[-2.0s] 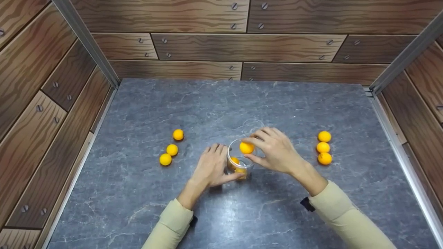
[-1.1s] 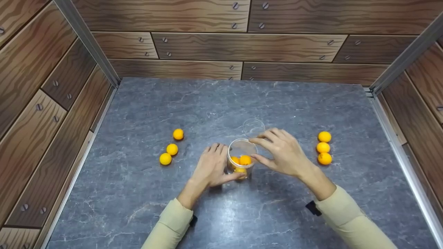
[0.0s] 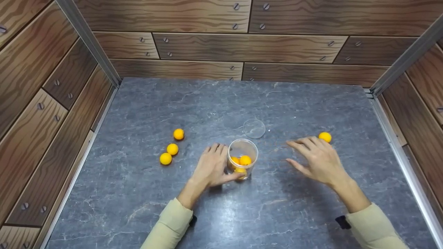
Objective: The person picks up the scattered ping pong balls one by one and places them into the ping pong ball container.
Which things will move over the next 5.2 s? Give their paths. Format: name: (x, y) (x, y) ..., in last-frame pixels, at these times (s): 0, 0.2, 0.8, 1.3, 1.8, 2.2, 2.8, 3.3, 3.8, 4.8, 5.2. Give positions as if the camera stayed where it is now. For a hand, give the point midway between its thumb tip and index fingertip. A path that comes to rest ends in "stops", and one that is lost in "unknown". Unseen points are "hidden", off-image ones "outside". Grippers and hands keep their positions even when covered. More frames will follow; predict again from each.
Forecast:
orange ping pong ball: (325, 159) (325, 159) (325, 159) (325, 159) (325, 159) (324, 160) (323, 160) (320, 161) (311, 160) (297, 158) (289, 156)
right hand: (291, 154) (297, 153) (313, 154) (319, 157) (326, 161) (326, 163) (325, 163) (321, 163) (311, 161) (299, 161) (290, 160)

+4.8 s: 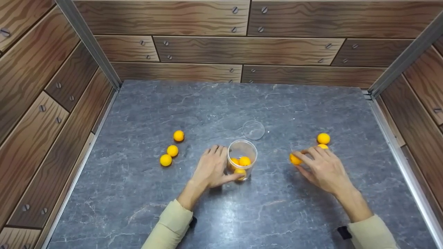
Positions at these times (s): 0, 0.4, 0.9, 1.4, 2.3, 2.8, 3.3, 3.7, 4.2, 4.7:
orange ping pong ball: (296, 158) (287, 157) (276, 154) (266, 153) (250, 150) (244, 150) (240, 149) (235, 169) stops
right hand: (298, 162) (290, 161) (279, 158) (269, 156) (253, 154) (247, 155) (244, 154) (244, 154) (247, 154) (259, 154)

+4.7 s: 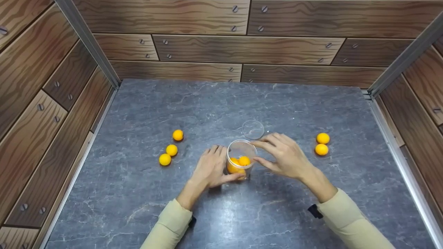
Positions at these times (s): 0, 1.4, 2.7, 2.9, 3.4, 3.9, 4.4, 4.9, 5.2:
right hand: (258, 154) (292, 152) (318, 151) (320, 151) (322, 153) (323, 154) (324, 154) (322, 156) (319, 156)

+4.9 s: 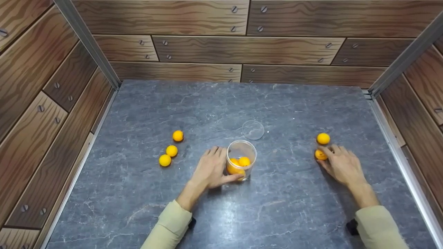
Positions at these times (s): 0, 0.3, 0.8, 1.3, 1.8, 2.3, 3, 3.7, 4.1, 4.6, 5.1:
orange ping pong ball: (321, 154) (319, 154) (314, 152) (306, 152) (298, 151) (294, 151) (285, 150) (274, 150) (268, 149) (261, 147) (254, 144)
right hand: (322, 157) (320, 156) (314, 155) (307, 154) (299, 154) (295, 154) (286, 154) (275, 153) (270, 152) (263, 151) (256, 148)

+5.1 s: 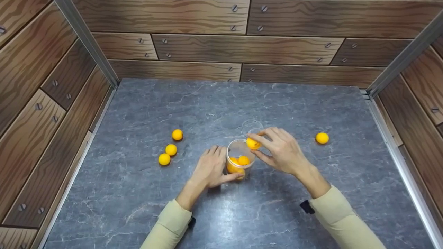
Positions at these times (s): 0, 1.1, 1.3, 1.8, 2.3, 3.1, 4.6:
orange ping pong ball: (253, 143) (237, 155) stops
right hand: (256, 147) (245, 150) (246, 151) (248, 151) (256, 149) (279, 145) (307, 139)

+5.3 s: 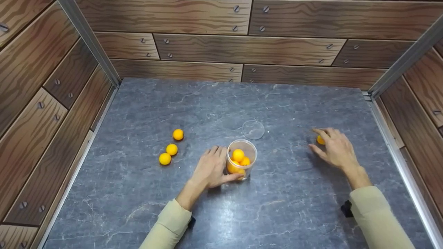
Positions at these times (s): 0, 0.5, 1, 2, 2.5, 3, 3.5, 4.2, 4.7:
orange ping pong ball: (322, 140) (322, 140) (322, 140) (322, 141) (319, 140) (316, 139) (310, 138) (303, 136) (299, 136)
right hand: (314, 140) (319, 142) (321, 142) (322, 145) (320, 144) (316, 143) (311, 141) (304, 141) (299, 140)

